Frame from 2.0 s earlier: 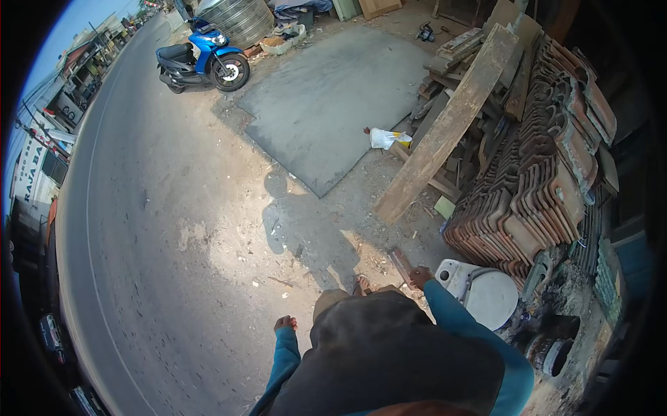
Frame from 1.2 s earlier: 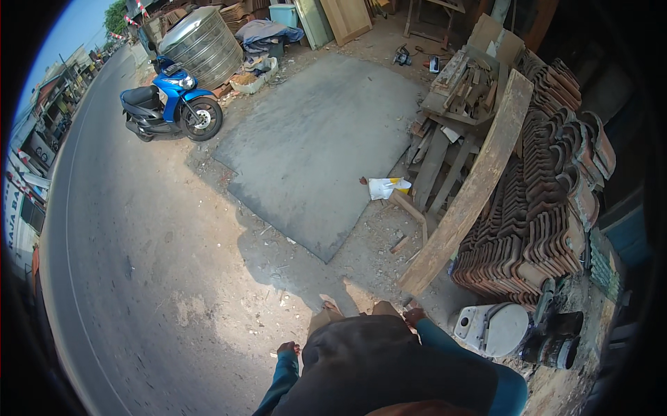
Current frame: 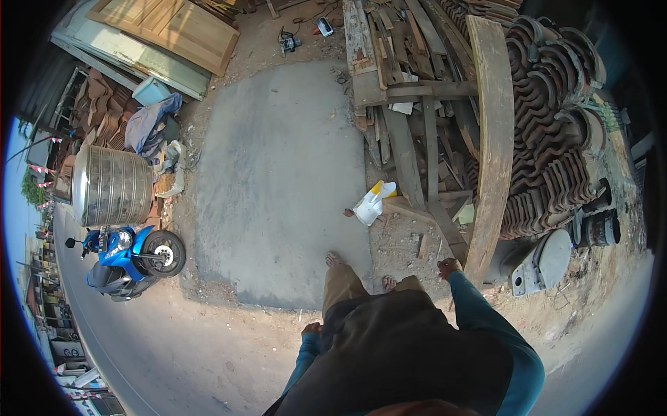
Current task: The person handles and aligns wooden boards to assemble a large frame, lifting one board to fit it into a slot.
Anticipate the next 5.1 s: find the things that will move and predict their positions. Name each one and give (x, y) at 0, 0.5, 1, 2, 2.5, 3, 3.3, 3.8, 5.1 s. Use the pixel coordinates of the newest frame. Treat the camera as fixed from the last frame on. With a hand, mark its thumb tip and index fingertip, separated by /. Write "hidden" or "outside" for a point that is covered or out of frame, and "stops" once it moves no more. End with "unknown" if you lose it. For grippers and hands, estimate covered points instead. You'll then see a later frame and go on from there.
left hand: (323, 325)/(318, 328) (273, 261)/(272, 264) (295, 235)/(294, 237) (315, 251)/(313, 250) (305, 238)/(305, 239) (303, 233)/(302, 232) (305, 220)/(305, 222) (341, 217)/(339, 218) (369, 197)/(367, 197)
right hand: (436, 262)/(439, 265) (406, 272)/(408, 272) (411, 275)/(409, 279) (423, 279)/(421, 282) (418, 277)/(417, 281) (406, 296)/(406, 301) (396, 306)/(394, 310) (427, 296)/(424, 299) (503, 231)/(508, 238)

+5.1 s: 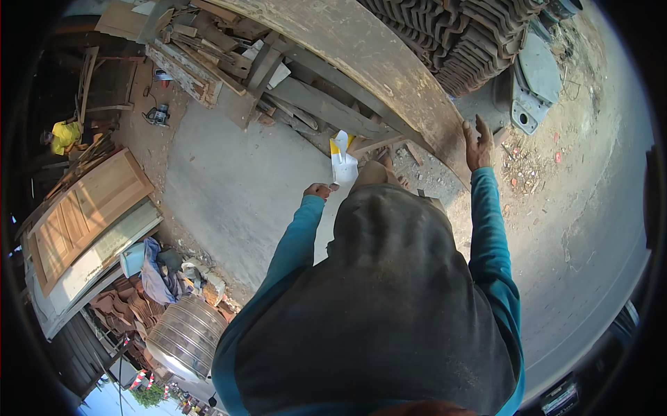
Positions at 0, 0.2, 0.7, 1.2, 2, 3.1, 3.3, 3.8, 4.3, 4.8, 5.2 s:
long weathered wooden plank: (365, 52) (357, 50) (352, 37) (350, 27) (345, 44) (366, 62) (369, 62) (371, 58) (363, 49) (353, 39) (347, 47)
left hand: (327, 190)/(326, 190) (320, 181)/(320, 181) (329, 172)/(328, 173) (334, 158)/(337, 165) (328, 158)/(328, 160) (277, 61)/(305, 43) (315, 54)/(322, 49) (318, 53)/(326, 49) (318, 54)/(323, 49) (333, 45)/(334, 46) (352, 175)/(348, 172)
right hand: (467, 130)/(478, 123) (451, 111)/(456, 109) (455, 106)/(455, 117) (454, 103)/(456, 119) (450, 108)/(453, 117) (454, 108)/(451, 117) (453, 109)/(450, 119) (455, 109)/(452, 115) (456, 109)/(453, 120) (459, 106)/(456, 115) (482, 183)/(491, 182)

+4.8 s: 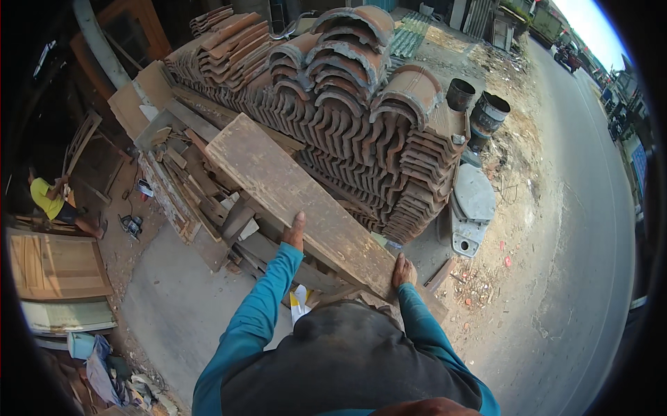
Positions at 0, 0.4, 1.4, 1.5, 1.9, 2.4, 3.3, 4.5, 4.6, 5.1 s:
left hand: (302, 217)/(302, 215) (313, 322)/(310, 320) (270, 390)/(273, 390) (272, 403)/(276, 404) (252, 413)/(257, 415) (243, 404)/(250, 406) (161, 355)/(165, 357) (109, 298)/(110, 299) (110, 300)/(109, 302) (90, 261)/(91, 263)
right hand: (401, 257)/(400, 263) (431, 312)/(440, 309) (371, 316)/(373, 322) (358, 321)/(362, 323) (282, 332)/(289, 331) (257, 327)/(261, 322) (226, 311)/(229, 311) (130, 220)/(133, 220) (126, 216)/(130, 217) (124, 226)/(126, 229)

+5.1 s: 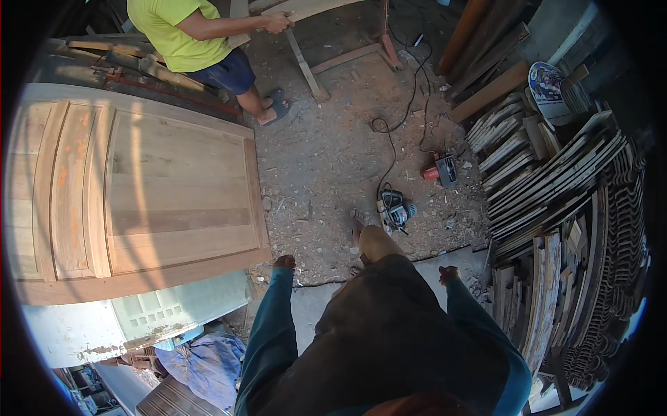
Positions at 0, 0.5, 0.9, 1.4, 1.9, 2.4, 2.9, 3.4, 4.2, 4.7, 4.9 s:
large wooden door frame: (313, 7) (313, 7) (313, 7) outside outside outside outside outside outside stops
left hand: (294, 257)/(294, 259) (287, 104)/(291, 108) (289, 45)/(295, 50) (288, 29)/(300, 35) (290, 32)/(297, 41) (297, 32)/(304, 43) (296, 28)/(304, 41) (297, 25)/(304, 38) (292, 9)/(295, 23) stops
right hand: (439, 265)/(439, 273) (409, 125)/(413, 127) outside/(414, 4) outside outside outside outside stops

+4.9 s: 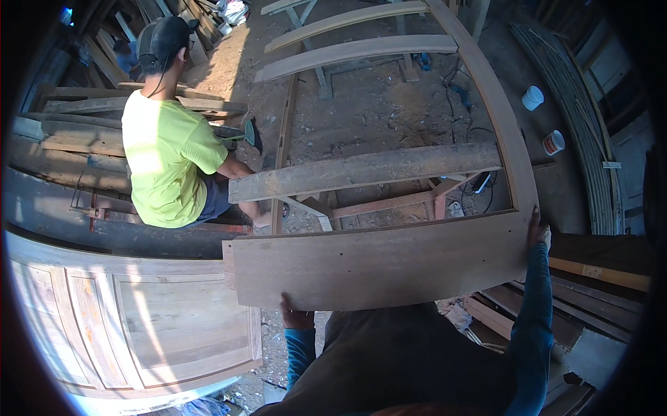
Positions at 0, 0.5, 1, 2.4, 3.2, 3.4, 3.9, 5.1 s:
large wooden door frame: (379, 264) (382, 264) (384, 264) (386, 261) (388, 258) (387, 262) (391, 263) (389, 255)
left hand: (281, 295)/(291, 287) (282, 293)/(294, 284) (283, 293)/(296, 285) (286, 291)/(300, 282) (290, 290)/(304, 281) (288, 288)/(303, 278) stops

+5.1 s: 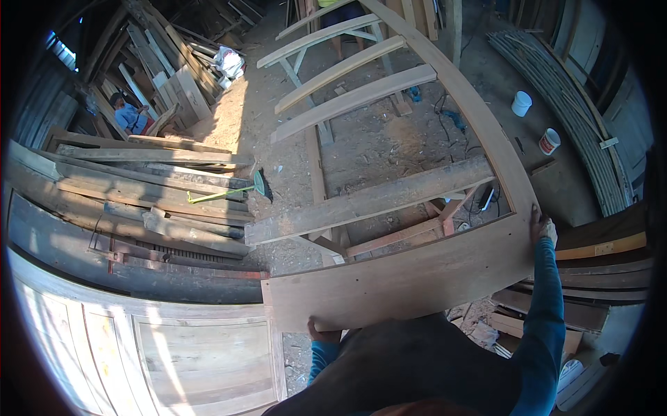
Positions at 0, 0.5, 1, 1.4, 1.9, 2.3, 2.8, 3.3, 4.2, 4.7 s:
large wooden door frame: (401, 279) (403, 277) (399, 281) (372, 290) (292, 301) (250, 282) hidden (601, 318) (601, 229) (593, 233)
left hand: (310, 318)/(323, 308) (310, 319)/(322, 308) (297, 325)/(311, 315) (256, 348)/(263, 327) (139, 374)/(129, 340) unknown
right hand: (537, 207)/(542, 218) (536, 207)/(544, 216) (535, 206)/(542, 217) (526, 211)/(535, 221) (483, 230)/(483, 239) (472, 231)/(461, 239) (558, 270)/(546, 218) unknown

